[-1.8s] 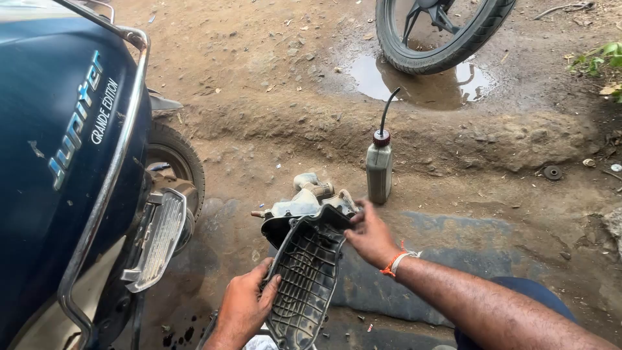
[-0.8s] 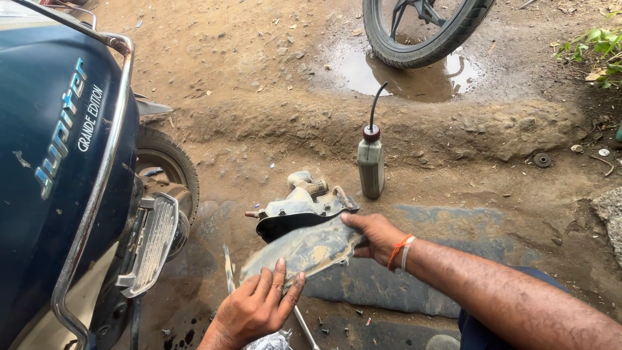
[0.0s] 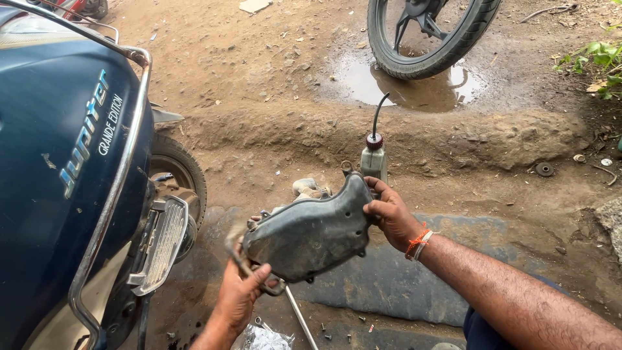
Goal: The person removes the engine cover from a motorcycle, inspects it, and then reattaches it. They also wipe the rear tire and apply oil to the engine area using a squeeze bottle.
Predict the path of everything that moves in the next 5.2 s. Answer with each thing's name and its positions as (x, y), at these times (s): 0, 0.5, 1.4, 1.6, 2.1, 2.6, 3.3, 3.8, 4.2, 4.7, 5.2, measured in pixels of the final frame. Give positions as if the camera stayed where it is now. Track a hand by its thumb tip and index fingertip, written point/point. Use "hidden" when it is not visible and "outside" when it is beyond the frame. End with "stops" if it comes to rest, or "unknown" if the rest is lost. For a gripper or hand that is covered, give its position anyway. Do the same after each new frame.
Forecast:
dusty gray plastic cover with hose: (309, 236) (303, 235) (323, 238) (329, 236) (333, 239) (336, 240) (342, 239) (345, 247) (346, 258) (349, 258) (352, 253)
left hand: (269, 263)/(255, 240) (256, 258)/(243, 237) (269, 262)/(248, 231) (274, 263)/(261, 231) (271, 258)/(266, 233) (275, 259)/(271, 232) (282, 262)/(279, 238) (295, 256)/(279, 244) (293, 249)/(288, 241) (298, 254)/(296, 243) (290, 248)/(301, 238)
right hand: (367, 207)/(359, 182) (364, 208)/(362, 183) (376, 202)/(369, 201) (380, 201)/(374, 201) (384, 204)/(379, 206) (386, 208)/(384, 207) (391, 207)/(393, 207) (388, 211)/(390, 212) (381, 217)/(384, 218) (386, 217)/(390, 217) (393, 213)/(396, 213)

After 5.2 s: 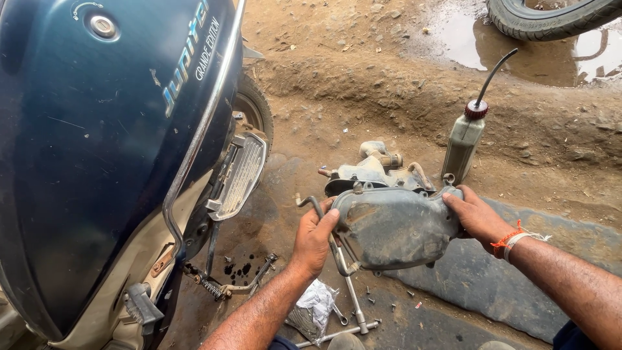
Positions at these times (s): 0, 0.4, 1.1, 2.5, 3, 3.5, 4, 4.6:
dusty gray plastic cover with hose: (395, 227) (393, 224) (377, 219) (393, 220) (406, 224) (402, 221) (401, 211) (397, 215)
left hand: (335, 210)/(345, 202) (333, 218)/(342, 202) (320, 224)/(319, 197) (335, 226)/(339, 209) (346, 233)/(344, 213) (340, 227)/(334, 205) (336, 215)/(331, 199) (336, 225)/(333, 209)
right hand: (447, 192)/(446, 193) (448, 191)/(448, 190) (437, 190)/(431, 186) (458, 174)/(447, 176) (470, 180)/(460, 186) (469, 186)/(460, 194) (473, 182)/(461, 186) (468, 186)/(459, 189)

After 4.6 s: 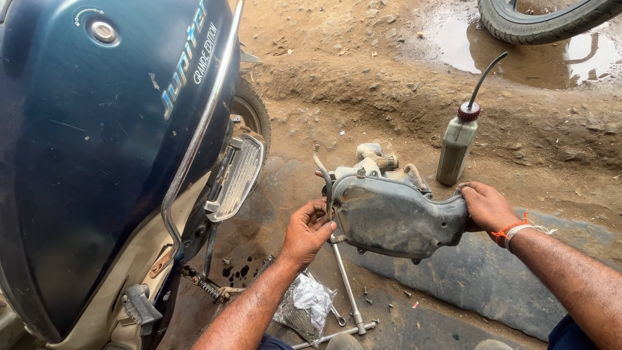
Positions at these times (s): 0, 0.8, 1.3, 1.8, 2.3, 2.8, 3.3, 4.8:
dusty gray plastic cover with hose: (395, 216) (395, 215) (397, 215) (396, 215) (396, 217) (399, 224) (403, 227) (380, 215)
left hand: (333, 226)/(331, 211) (334, 217)/(329, 203) (329, 211)/(329, 201) (329, 212)/(329, 204) (329, 213)/(328, 206) (333, 223)/(329, 219) (342, 236)/(333, 234) (314, 216)/(311, 209)
right hand: (465, 187)/(457, 190) (466, 188)/(457, 190) (466, 188)/(458, 192) (464, 190)/(457, 193) (465, 191)/(458, 193) (465, 194)/(459, 198) (458, 197)/(466, 202) (449, 194)/(450, 158)

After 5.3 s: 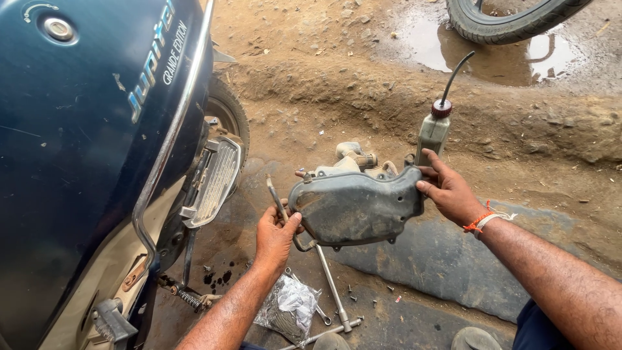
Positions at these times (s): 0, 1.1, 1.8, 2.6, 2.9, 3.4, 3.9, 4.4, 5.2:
dusty gray plastic cover with hose: (356, 208) (353, 208) (354, 206) (348, 195) (349, 198) (353, 202) (353, 205) stops
left hand: (297, 216)/(290, 204) (294, 209)/(291, 201) (296, 206)/(293, 205) (299, 213)/(287, 187) (295, 211)/(278, 186) (296, 215)/(273, 185) (293, 214)/(266, 183) stops
right hand: (421, 184)/(427, 151) (417, 182)/(415, 158) (411, 192)/(419, 152) (407, 181)/(407, 155) (410, 182)/(421, 151) (420, 186)/(422, 146) (416, 196)/(416, 158) (428, 195)/(401, 163) (417, 196)/(398, 197)

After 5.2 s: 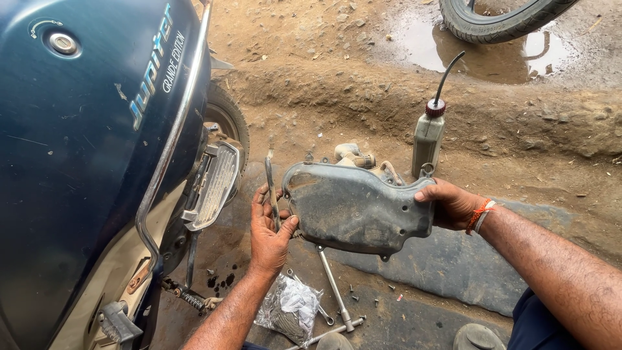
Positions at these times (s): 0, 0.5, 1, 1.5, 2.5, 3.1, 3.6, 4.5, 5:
air filter housing with intake pipe: (353, 157) (353, 157) (353, 157) (353, 157) (353, 157) (353, 157) (353, 157) (353, 157) (367, 156)
left hand: (297, 219)/(267, 185) (293, 214)/(263, 184) (303, 211)/(294, 194) (317, 213)/(311, 200) (328, 204)/(309, 189) (331, 204)/(304, 186) (330, 204)/(312, 184) (331, 205)/(316, 187) (326, 208)/(311, 194)
right hand: (418, 196)/(399, 197) (404, 183)/(402, 173) (412, 189)/(424, 167) (399, 192)/(410, 178) (410, 185)/(416, 183) (418, 196)/(422, 195) (418, 192)/(419, 187) (412, 181)/(418, 176) (395, 193)/(408, 168)

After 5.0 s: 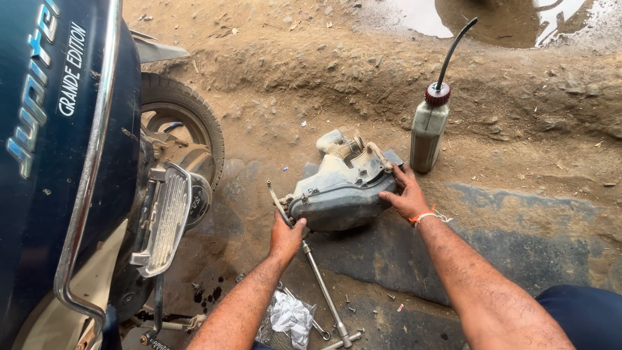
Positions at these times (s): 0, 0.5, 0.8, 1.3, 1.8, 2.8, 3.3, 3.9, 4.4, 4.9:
dusty gray plastic cover with hose: (342, 204) (319, 223) (312, 247) (332, 281) (334, 278) (327, 300) (324, 299) (326, 308) (330, 312) (332, 311)
air filter housing with intake pipe: (342, 172) (315, 194) (307, 229) (325, 294) outside outside outside hidden hidden hidden
left hand: (304, 221)/(286, 206) (270, 232)/(262, 220) (254, 254)/(245, 240) (270, 295)/(259, 275) (281, 282)/(276, 266) (266, 303)/(262, 291) (265, 297)/(262, 285) (271, 303)/(266, 285) (276, 308)/(270, 288) (279, 304)/(270, 287)
right hand: (380, 194)/(392, 163) (365, 225)/(368, 177) (368, 247)/(365, 192) (402, 241)/(408, 234) (396, 241)/(397, 236) (380, 283)/(391, 234) (390, 315)/(386, 248) (403, 331)/(387, 258) (409, 335)/(387, 262) (409, 338)/(392, 257)

